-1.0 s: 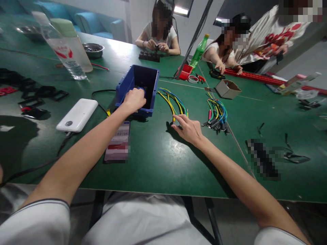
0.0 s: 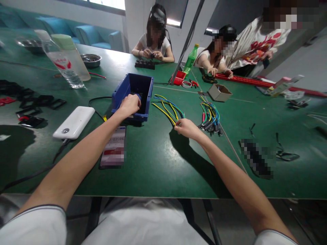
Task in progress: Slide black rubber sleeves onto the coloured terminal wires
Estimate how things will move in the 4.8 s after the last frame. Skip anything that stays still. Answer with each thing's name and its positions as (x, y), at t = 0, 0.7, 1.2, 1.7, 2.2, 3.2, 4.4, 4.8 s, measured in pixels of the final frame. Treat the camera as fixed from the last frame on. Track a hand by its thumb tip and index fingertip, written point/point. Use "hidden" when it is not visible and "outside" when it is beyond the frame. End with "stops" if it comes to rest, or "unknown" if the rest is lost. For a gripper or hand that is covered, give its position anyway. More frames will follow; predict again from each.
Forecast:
long yellow-green wire with yellow collar: (165, 112) (176, 98) (189, 92) (207, 97) (205, 115) (201, 112) (214, 112) (209, 112)
black rubber sleeve: hidden hidden hidden (138, 96) (176, 160) (166, 146) (163, 146) (164, 145)
left hand: (138, 108)/(140, 106) (138, 107)/(140, 106) (138, 108)/(143, 105) (138, 96)/(140, 94) (179, 164)/(184, 160) (169, 149)/(171, 144) (168, 146)/(169, 144) (168, 146)/(169, 143)
right hand: (175, 128)/(177, 131) (190, 113)/(191, 120) (188, 110)/(186, 117) (187, 115)/(183, 119) (185, 129)/(184, 130) (181, 133)/(186, 127) (182, 134)/(190, 128) (181, 136)/(187, 131)

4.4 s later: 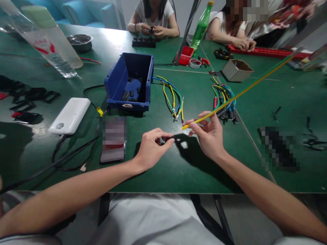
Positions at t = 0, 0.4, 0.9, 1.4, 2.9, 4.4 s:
long yellow-green wire with yellow collar: (241, 93) (232, 95) (242, 90) (229, 97) (220, 107) (218, 110)
black rubber sleeve: (168, 139) (169, 138) (170, 137) (170, 137) (173, 134) (175, 135)
right hand: (191, 124)/(201, 117) (189, 128)/(198, 121) (188, 131)/(197, 124) (186, 134)/(193, 126) (182, 132)/(189, 127) (181, 132)/(187, 131)

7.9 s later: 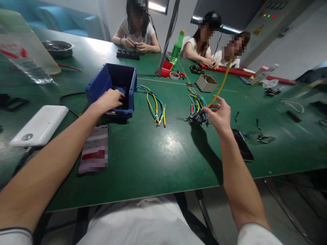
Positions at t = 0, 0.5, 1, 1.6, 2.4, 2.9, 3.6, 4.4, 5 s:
short yellow-green wire with red collar: (165, 116) (165, 116) (165, 116) (165, 116) (173, 113) (179, 107) (178, 130) stops
black rubber sleeve: hidden hidden hidden hidden hidden hidden (153, 146) (150, 144) (148, 139)

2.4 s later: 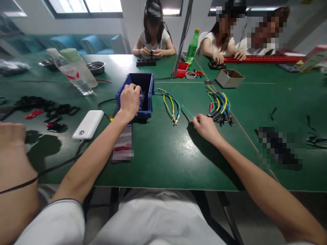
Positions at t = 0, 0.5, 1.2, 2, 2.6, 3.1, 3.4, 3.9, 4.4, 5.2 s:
short yellow-green wire with red collar: (189, 112) (195, 106) (195, 127) (193, 125) (194, 126) (194, 127) (194, 127) (190, 128) (187, 128) (187, 126)
black rubber sleeve: hidden hidden (170, 143) (168, 141) (165, 136) (165, 136) (165, 136) (164, 136) (165, 137) (170, 130)
left hand: (139, 95)/(140, 93) (167, 136)/(167, 138) (172, 146)/(172, 143) (169, 143)/(171, 141) (171, 139)/(169, 135) (170, 138)/(170, 135) (169, 139)/(170, 135) (168, 137)/(168, 134) (170, 138)/(170, 135) (168, 134)/(170, 129)
right hand: (194, 119)/(194, 122) (199, 115)/(201, 114) (204, 118)/(206, 120) (185, 124)/(187, 123) (188, 124)/(195, 124) (187, 126)/(193, 127) (187, 127)/(192, 127) (183, 131)/(186, 128) (180, 130)/(185, 128) (182, 127)/(187, 125)

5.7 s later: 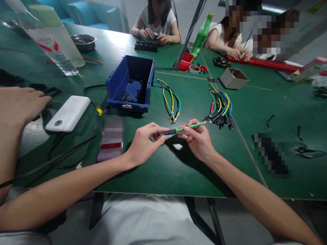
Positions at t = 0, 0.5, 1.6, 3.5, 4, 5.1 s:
short yellow-green wire with red collar: (188, 127) (188, 127) (193, 124) (233, 106) hidden hidden
left hand: (167, 137)/(170, 131) (168, 138)/(170, 132) (169, 137)/(171, 134) (141, 92)/(143, 87) (153, 99)/(164, 93) (178, 166)/(182, 170)
right hand: (184, 128)/(189, 127) (183, 129)/(188, 127) (185, 130)/(190, 122) (228, 111)/(233, 108) (234, 103)/(231, 104) (173, 110)/(179, 116)

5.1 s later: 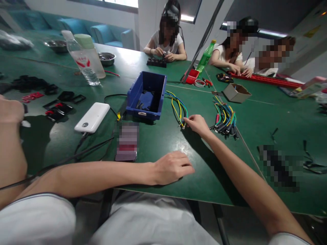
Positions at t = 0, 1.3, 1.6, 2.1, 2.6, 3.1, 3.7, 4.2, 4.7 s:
long yellow-green wire with red collar: (183, 105) (236, 102) (225, 110) (218, 113) (227, 112) (221, 114) (214, 116) (233, 118) (230, 117)
left hand: (188, 169)/(192, 173) (185, 158)/(191, 160) (181, 150)/(182, 148) (179, 147)/(179, 145) (179, 147)/(177, 144) (179, 146)/(177, 145) (179, 147)/(178, 145) (178, 147)/(179, 146) (179, 149)/(182, 151)
right hand: (182, 118)/(187, 124) (213, 127)/(214, 129) (203, 130)/(206, 129) (195, 137)/(200, 136) (193, 140)/(198, 139) (192, 140)/(197, 139) (191, 139)/(195, 138) (190, 141)/(194, 139) (189, 143)/(196, 142)

